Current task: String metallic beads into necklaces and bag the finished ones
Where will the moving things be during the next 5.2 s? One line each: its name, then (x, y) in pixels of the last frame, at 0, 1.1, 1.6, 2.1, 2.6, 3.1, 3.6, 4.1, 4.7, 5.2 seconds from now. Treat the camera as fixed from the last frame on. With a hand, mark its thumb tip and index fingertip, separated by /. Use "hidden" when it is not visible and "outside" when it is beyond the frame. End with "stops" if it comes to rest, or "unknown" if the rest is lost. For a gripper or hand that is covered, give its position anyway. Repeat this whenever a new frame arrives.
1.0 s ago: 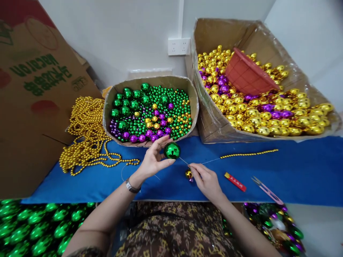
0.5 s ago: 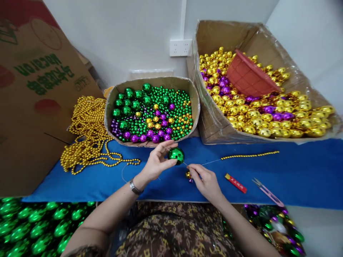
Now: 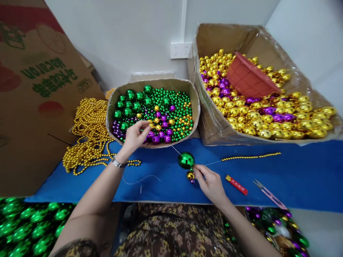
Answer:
needle and thread with strung beads: (192, 168) (198, 166) (196, 167) (192, 163) stops
large green metallic bead: (186, 160) (193, 155) (190, 157) (184, 164) (184, 166) (187, 175) (189, 177) stops
small gold bead: hidden (178, 130) (176, 138) (185, 158) hidden hidden hidden hidden hidden hidden
purple metallic bead: hidden hidden hidden hidden hidden (169, 130) (168, 134) (174, 144) (187, 157) (185, 158)
left hand: (152, 130)/(152, 127) (178, 129)/(179, 127) (179, 140)/(179, 135) (181, 152)/(182, 150) (175, 132)/(174, 130) (168, 126)/(169, 125) (166, 130)/(170, 127) (177, 147)/(178, 136) (162, 131)/(163, 129) (146, 120)/(148, 119)
right hand: (196, 170)/(192, 169) (202, 167)/(197, 166) (199, 168)/(194, 166) (193, 161)/(189, 155) (190, 162)/(184, 159) (190, 165)/(184, 164) stops

